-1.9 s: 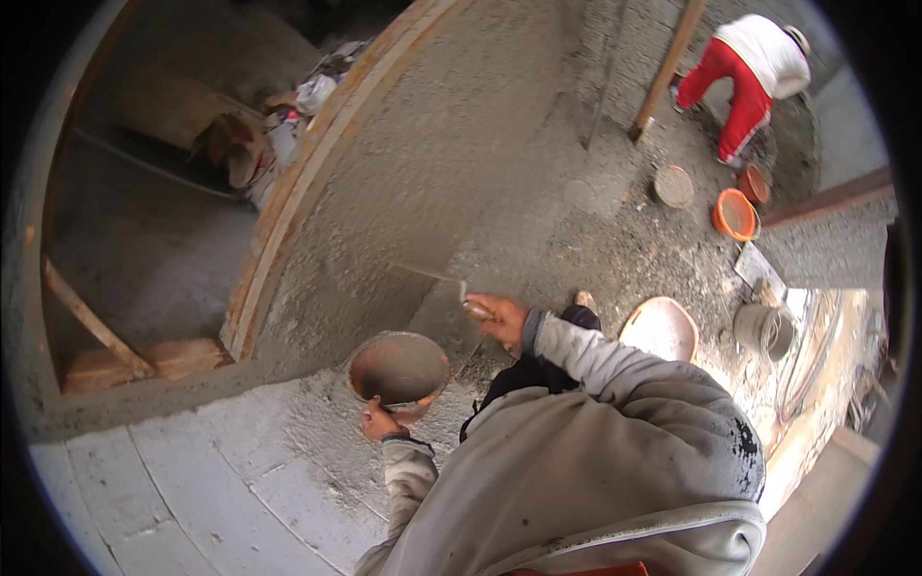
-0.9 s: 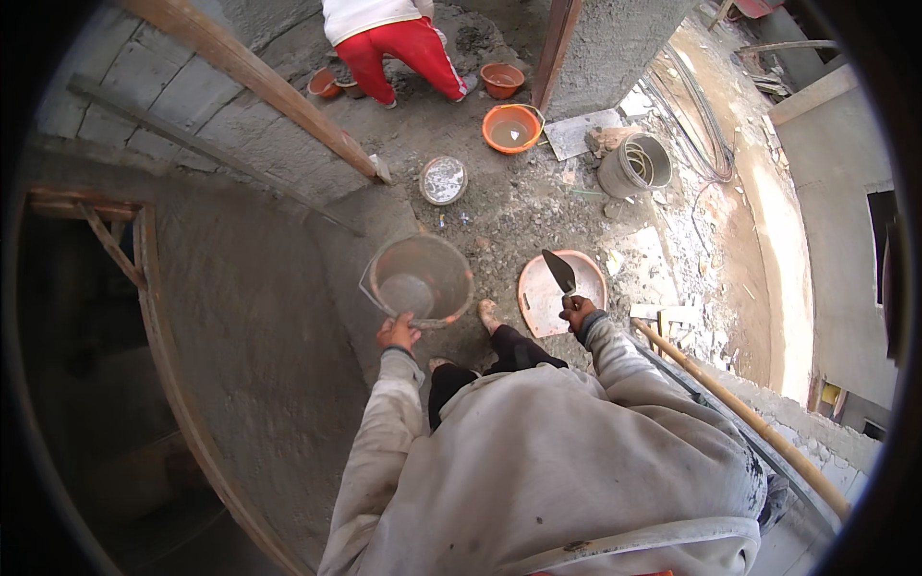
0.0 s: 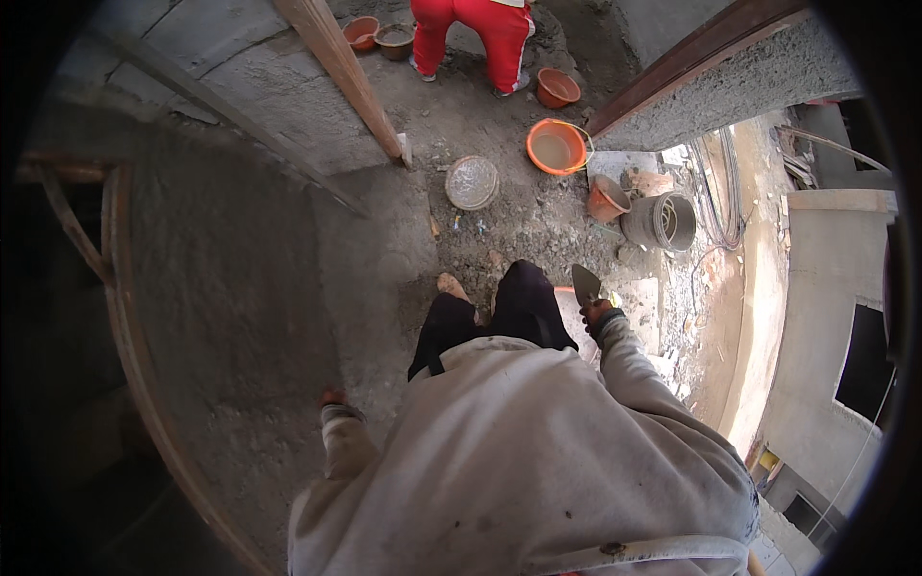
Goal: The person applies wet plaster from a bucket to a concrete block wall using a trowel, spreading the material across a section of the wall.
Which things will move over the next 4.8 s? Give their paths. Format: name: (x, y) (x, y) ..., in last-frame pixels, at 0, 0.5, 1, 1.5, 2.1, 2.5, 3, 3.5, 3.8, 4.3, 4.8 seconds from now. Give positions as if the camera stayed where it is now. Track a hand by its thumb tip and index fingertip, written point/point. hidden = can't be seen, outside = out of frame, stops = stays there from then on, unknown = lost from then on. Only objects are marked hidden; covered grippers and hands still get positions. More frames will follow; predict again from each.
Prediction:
pointed steel trowel with wooden handle: (586, 289) (523, 194) (578, 205) (463, 188) (408, 249) (394, 233) (403, 246) (396, 247) (392, 252) (412, 237) (412, 237)
bucket of wet plaster: (471, 183) (471, 183) (450, 195) (410, 230) (395, 258) (395, 247) (392, 246) (397, 250) (393, 251) (397, 245) (397, 245)
left hand: (337, 388)/(329, 386) (419, 240)/(418, 240) (458, 180)/(471, 185) (408, 219)/(420, 223) (394, 272)/(400, 272) (408, 264)/(407, 271) (401, 265)/(400, 272) (402, 272)/(405, 278) (400, 273)/(402, 278) (456, 276)/(455, 280) (532, 144)/(533, 148)
right hand: (576, 302)/(576, 308) (546, 223)/(552, 217) (604, 216)/(610, 219) (507, 192)/(503, 185) (416, 230)/(417, 232) (408, 210)/(401, 210) (424, 225)/(416, 228) (422, 235)/(418, 232) (427, 248)/(421, 246) (527, 192)/(526, 195) (547, 146)/(545, 149)

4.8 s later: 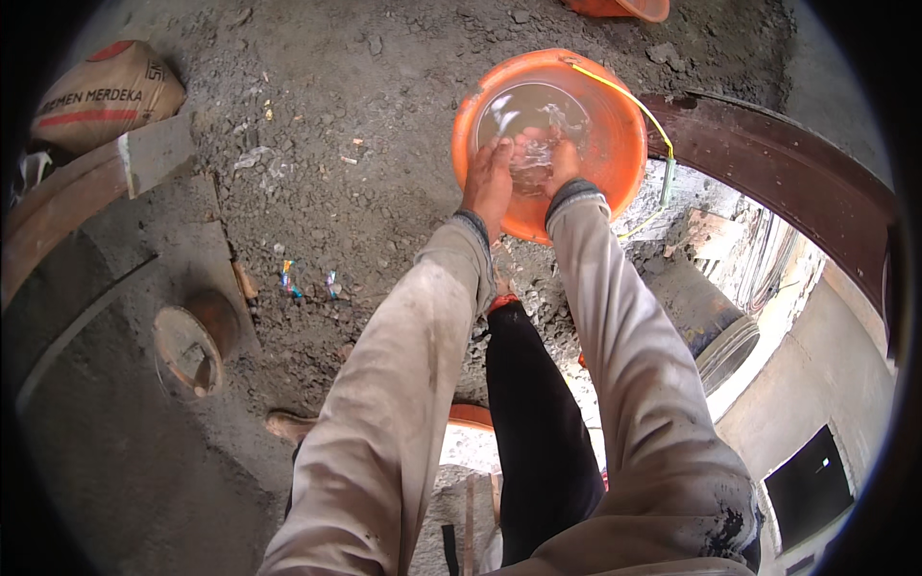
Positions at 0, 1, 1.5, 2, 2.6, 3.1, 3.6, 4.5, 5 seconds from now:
tan rubber shoe: hidden hidden (374, 320) (374, 320) (385, 329) (376, 303) (160, 345) (192, 414) (300, 345)
left hand: (503, 143)/(510, 144) (534, 210)/(546, 171) (334, 267)/(334, 246) (339, 408)/(320, 384) (457, 453)/(410, 430) (496, 510)/(466, 471) (407, 416)/(367, 398) (204, 455)/(206, 440) (315, 374)/(322, 370)
right hand: (553, 133)/(545, 137) (528, 161)/(516, 173) (604, 175)/(600, 152) (588, 260)/(584, 229) (467, 305)/(434, 324) (465, 277)/(432, 291) (204, 367)/(91, 236) (472, 184)/(489, 146) (526, 158)/(525, 151)

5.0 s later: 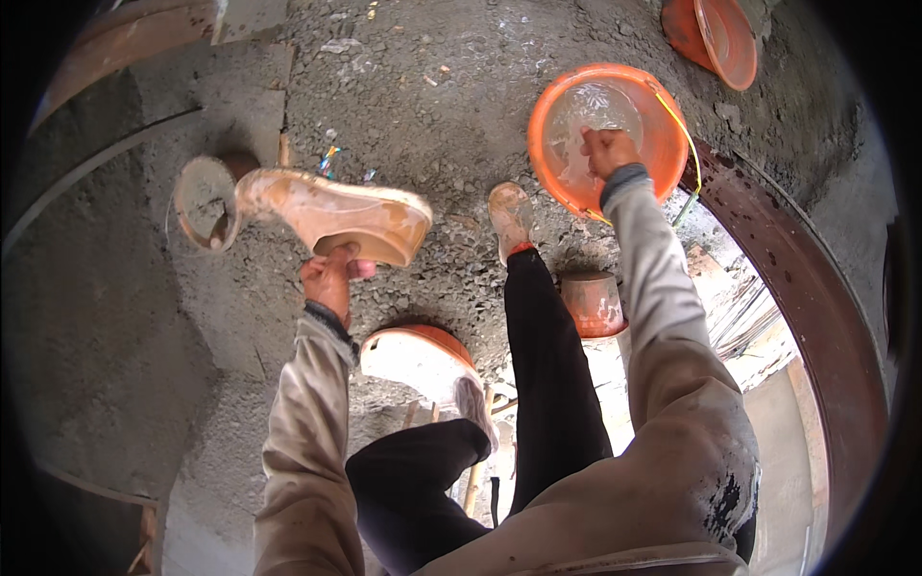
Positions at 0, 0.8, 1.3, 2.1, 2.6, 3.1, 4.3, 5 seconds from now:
tan rubber shoe: (336, 216) (395, 140) (464, 221) (478, 219) (402, 224) stops
left hand: (351, 244)/(358, 243) (382, 234)/(382, 232) (464, 313)/(462, 314) (464, 347)/(461, 344) (447, 370)/(441, 366) (443, 263)/(432, 255) (441, 251)/(436, 248) (478, 387)/(472, 381)
right hand: (591, 141)/(591, 135) (451, 226)/(483, 206) (518, 284)/(526, 277) (504, 341)/(512, 349) (544, 239)/(524, 209) (479, 267)/(468, 253) (497, 284)/(489, 259) (430, 196)/(431, 162)

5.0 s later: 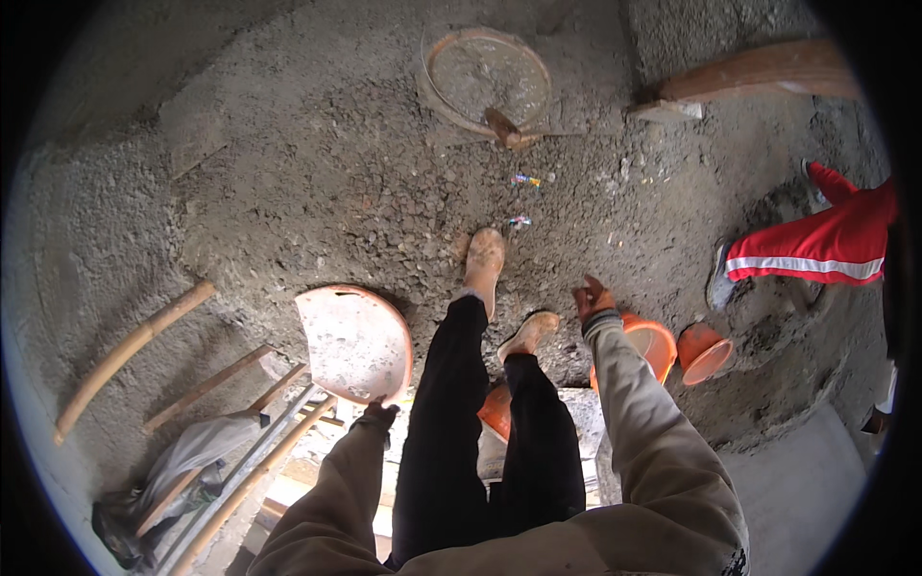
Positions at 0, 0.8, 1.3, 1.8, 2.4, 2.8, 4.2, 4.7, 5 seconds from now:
pointed steel trowel with wooden handle: (504, 128) (507, 97) (521, 106) (529, 86) (535, 94) (518, 101) outside (551, 102) (547, 85)
left hand: (399, 403)/(389, 392) (348, 307)/(345, 298) (345, 348)/(345, 339) (403, 390)/(402, 378) (433, 403)/(432, 394) (446, 401)/(446, 390) unknown
right hand: (574, 292)/(586, 275) (525, 132)/(540, 133) (532, 134)/(545, 135) (568, 104)/(570, 92) (580, 117)/(586, 112) (542, 130)/(545, 131) outside (586, 123)/(582, 103) (599, 121)/(599, 107)

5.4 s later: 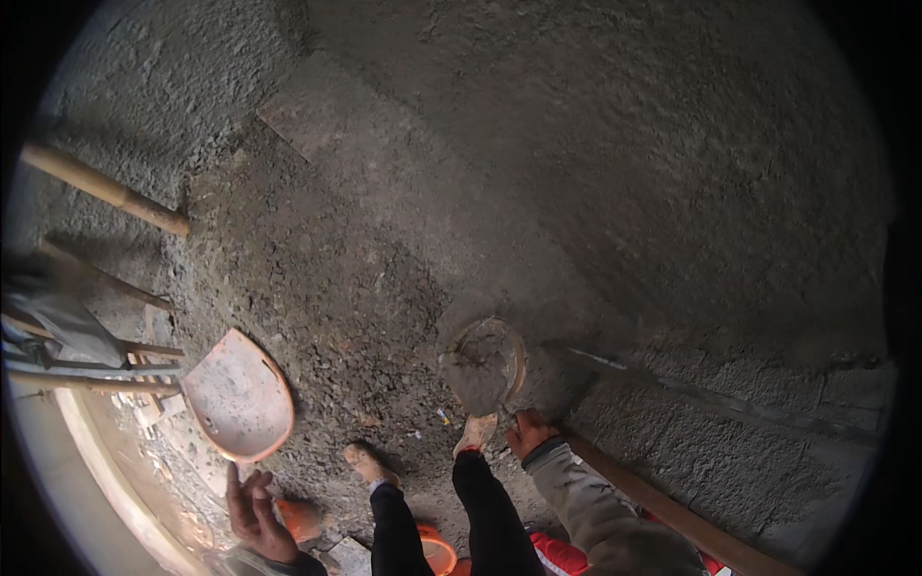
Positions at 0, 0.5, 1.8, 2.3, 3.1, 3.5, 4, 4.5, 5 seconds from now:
pointed steel trowel with wooden handle: (483, 392) (543, 170) (487, 406) (594, 248) (497, 380) (436, 427) (554, 89) (311, 466) (320, 483)
bucket of wet plaster: (486, 363) (486, 363) (486, 363) (486, 363) (491, 361) (422, 409) (262, 481) (294, 475) (324, 426)
left hand: (255, 490)/(233, 464) (329, 541)/(318, 533) (374, 519)/(370, 510) (387, 504)/(381, 493) (461, 367)/(461, 352) (397, 442)/(398, 432) (261, 521)/(253, 507) (284, 511)/(279, 499) (307, 477)/(299, 465)
right hand: (508, 432)/(518, 412) (556, 216)/(565, 213) (515, 446)/(522, 433) (604, 306)/(609, 299) (503, 400)/(508, 389) (479, 465)/(482, 451) (542, 187)/(556, 180) (362, 506)/(357, 480) (405, 502)/(393, 470)

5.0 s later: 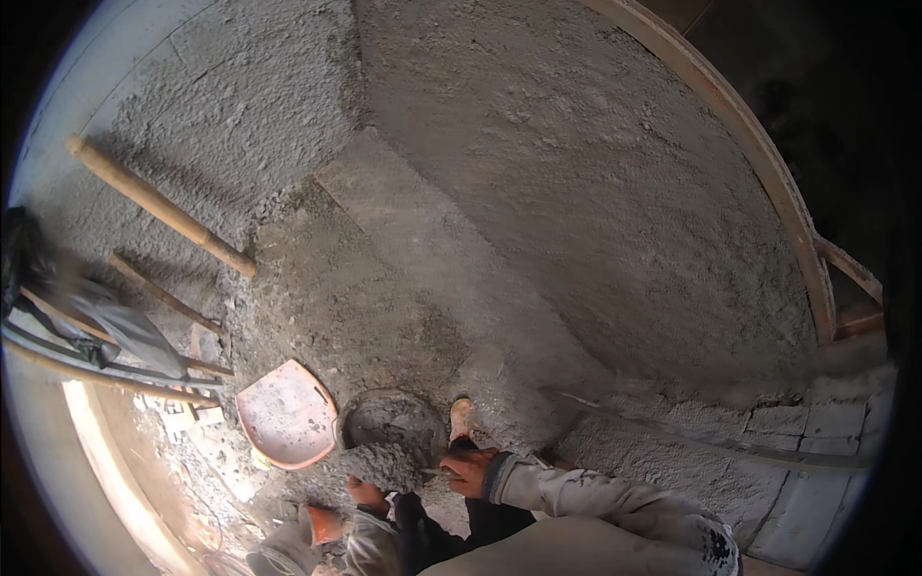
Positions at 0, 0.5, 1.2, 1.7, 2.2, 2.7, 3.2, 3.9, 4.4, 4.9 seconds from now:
pointed steel trowel with wooden handle: (396, 468) (558, 324) (451, 495) (517, 425) (488, 489) (607, 388) (474, 487) (526, 435) (461, 426) (501, 305)
bucket of wet plaster: (393, 433) (413, 435) (401, 480) (419, 484) (487, 464) (455, 481) (478, 475) (483, 459) (439, 375) (342, 319)
left hand: (373, 471)/(368, 462) (385, 466)/(382, 456) (373, 496)/(366, 484) (388, 505)/(380, 492) (440, 491)/(440, 482) (415, 501)/(411, 487) (431, 499)/(428, 487) (440, 481)/(436, 470) (399, 417)/(398, 406) (314, 362)/(318, 341)
right hand: (454, 478)/(446, 459) (599, 381)/(600, 357) (513, 510)/(511, 494) (563, 458)/(563, 443) (545, 507)/(541, 488) (630, 443)/(631, 425) (535, 510)/(530, 490) (573, 450)/(574, 433) (533, 453)/(533, 429) (550, 365)/(555, 346)

